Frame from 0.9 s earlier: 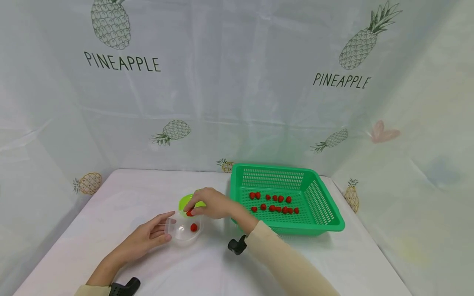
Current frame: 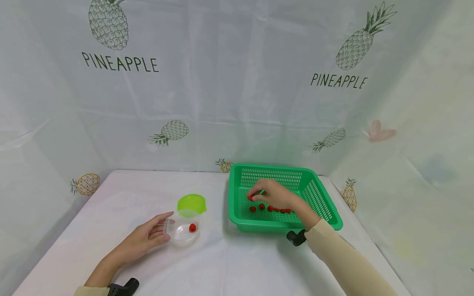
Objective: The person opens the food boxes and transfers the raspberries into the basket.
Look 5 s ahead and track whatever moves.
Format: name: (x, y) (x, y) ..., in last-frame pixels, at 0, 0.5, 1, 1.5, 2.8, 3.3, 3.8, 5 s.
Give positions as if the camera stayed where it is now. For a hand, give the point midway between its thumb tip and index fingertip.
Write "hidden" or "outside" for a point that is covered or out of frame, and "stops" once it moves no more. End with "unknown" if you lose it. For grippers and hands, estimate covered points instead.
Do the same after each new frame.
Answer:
red raspberry: (250, 198) (254, 209) (254, 213) (254, 213) hidden (256, 213) stops
right hand: (251, 201) (256, 211) (254, 216) (255, 215) (193, 216) (187, 229) stops

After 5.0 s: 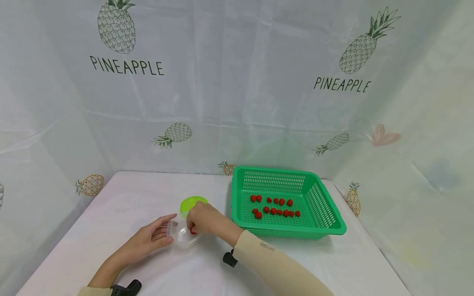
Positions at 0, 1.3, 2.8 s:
red raspberry: (193, 231) (249, 191) hidden
right hand: (189, 234) (250, 192) unknown

